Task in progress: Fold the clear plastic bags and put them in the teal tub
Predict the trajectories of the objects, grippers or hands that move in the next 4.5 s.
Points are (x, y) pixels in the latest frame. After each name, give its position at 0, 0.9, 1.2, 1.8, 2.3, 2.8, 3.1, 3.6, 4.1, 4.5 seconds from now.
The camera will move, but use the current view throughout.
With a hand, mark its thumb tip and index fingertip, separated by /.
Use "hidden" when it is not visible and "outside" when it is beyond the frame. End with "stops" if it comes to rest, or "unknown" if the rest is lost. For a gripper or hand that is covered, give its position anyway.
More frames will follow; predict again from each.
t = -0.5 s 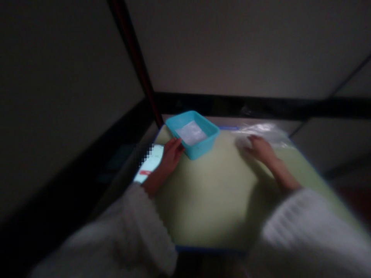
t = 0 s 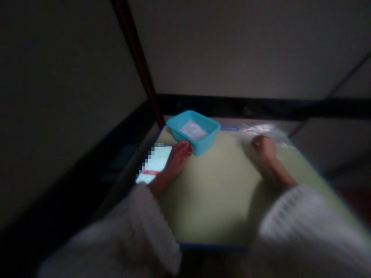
clear plastic bag: (258, 137) (238, 146) (223, 185) (221, 204) (217, 199) (218, 197) (218, 198) (220, 202) stops
left hand: (189, 145)/(188, 145) (197, 154)/(196, 156) (198, 156)/(198, 158) (207, 168)/(208, 168) (230, 229)/(235, 227) (227, 235)/(241, 225) (229, 239)/(243, 230) (228, 219)/(238, 206) (209, 175)/(212, 162) (205, 173)/(210, 161)
right hand: (254, 144)/(252, 145) (233, 162)/(231, 168) (219, 212)/(216, 212) (210, 221)/(201, 191) (218, 195)/(206, 181) (236, 170)/(225, 163) (213, 196)/(203, 190) (226, 167)/(218, 161) (214, 203)/(204, 193) (216, 236)/(197, 212)

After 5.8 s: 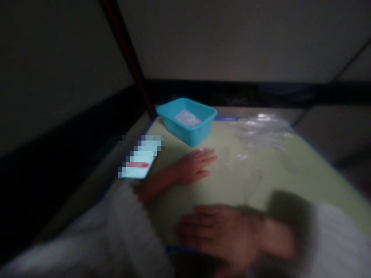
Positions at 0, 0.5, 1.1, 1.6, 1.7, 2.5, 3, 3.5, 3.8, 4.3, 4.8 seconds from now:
clear plastic bag: (220, 196) (216, 196) stops
left hand: (209, 174)/(217, 159) (211, 174)/(219, 162) (231, 241)/(246, 213) (236, 274)/(257, 238) (235, 276)/(257, 237) outside/(260, 243) (204, 170)/(211, 157) (203, 171)/(212, 157) (202, 171)/(213, 157) (201, 161)/(212, 146) (234, 228)/(248, 200)
right hand: outside/(177, 246) (234, 158)/(220, 153) (220, 173)/(210, 157) (220, 175)/(210, 156) (220, 174)/(211, 155) (224, 160)/(219, 144) (213, 199)/(197, 166) (204, 263)/(180, 216) outside/(176, 245) (232, 165)/(216, 158) (228, 165)/(217, 151)

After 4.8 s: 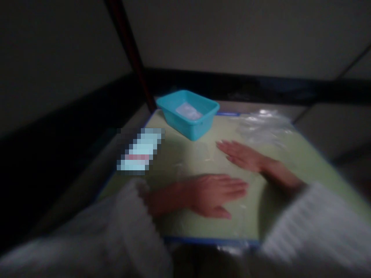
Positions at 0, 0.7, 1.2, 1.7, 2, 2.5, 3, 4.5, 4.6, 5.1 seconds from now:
clear plastic bag: (213, 190) (213, 189) (213, 189) (220, 189) (219, 189) (215, 188) (214, 186) (216, 185) (217, 182) (219, 178)
left hand: (233, 220)/(247, 194) (235, 272)/(258, 237) outside/(261, 246) (228, 197)/(232, 189) (192, 153)/(191, 151) (196, 148)/(195, 153) (203, 149)/(202, 147) (208, 172)/(213, 153) (205, 165)/(209, 152) (198, 162)/(192, 156)

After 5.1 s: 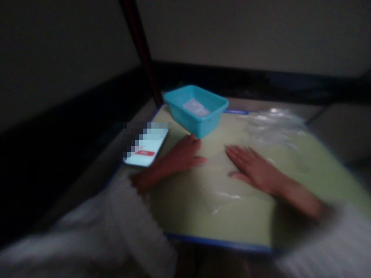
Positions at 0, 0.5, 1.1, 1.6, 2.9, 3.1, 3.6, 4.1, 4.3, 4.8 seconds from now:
clear plastic bag: (225, 178) (226, 177) (227, 174) (228, 172) (232, 173) (232, 172) (233, 170) (233, 169) (233, 167) (230, 167)
left hand: (204, 160)/(198, 153) (195, 169)/(191, 147) (220, 170)/(216, 150) unknown
right hand: (231, 175)/(226, 152) (233, 176)/(227, 150) (228, 174)/(226, 150) (231, 174)/(230, 148) (249, 183)/(240, 147) (254, 184)/(243, 147) (255, 209)/(251, 205) (261, 207)/(255, 215) (252, 183)/(250, 188) (238, 158)/(236, 154)

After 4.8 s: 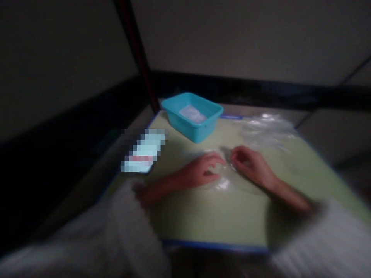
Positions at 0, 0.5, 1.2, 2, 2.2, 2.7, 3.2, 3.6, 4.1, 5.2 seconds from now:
left hand: (219, 178)/(226, 168) (221, 188)/(229, 178) (217, 179)/(226, 172) (218, 187)/(225, 171) (218, 189)/(225, 171) (216, 192)/(225, 171) (219, 188)/(228, 174) (219, 189)/(227, 175) (225, 211)/(237, 185) (226, 213)/(239, 190)
right hand: (233, 161)/(231, 158) (232, 160)/(232, 156) (233, 185)/(234, 191) (231, 185)/(232, 190) (231, 184)/(232, 190) (231, 187)/(233, 190) (236, 182)/(234, 186) (236, 177)/(236, 182) (241, 161)/(238, 166) (233, 159)/(232, 161)

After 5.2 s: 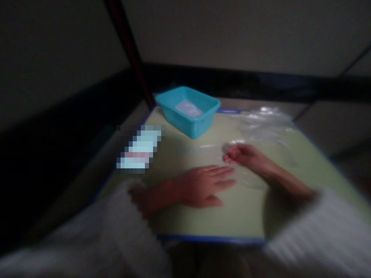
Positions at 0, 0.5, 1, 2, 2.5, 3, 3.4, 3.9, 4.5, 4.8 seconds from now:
clear plastic bag: (225, 164) (225, 163) (226, 165) (217, 172) (214, 186) (214, 193) (214, 194) (214, 194) stops
left hand: (224, 208)/(237, 184) (222, 207)/(237, 182) (218, 187)/(226, 173) (225, 203)/(230, 189) (236, 238)/(244, 202) (216, 168)/(222, 155) (206, 162)/(208, 147) (205, 157)/(208, 145) (205, 158)/(211, 147) (207, 157)/(214, 148)
right hand: (231, 153)/(230, 156) (239, 144)/(240, 146) (243, 141)/(238, 147) (230, 155)/(223, 152) (223, 167)/(212, 155) (240, 152)/(229, 148) (248, 162)/(246, 168) (255, 168)/(239, 159) (243, 162)/(231, 150) (237, 162)/(226, 152)

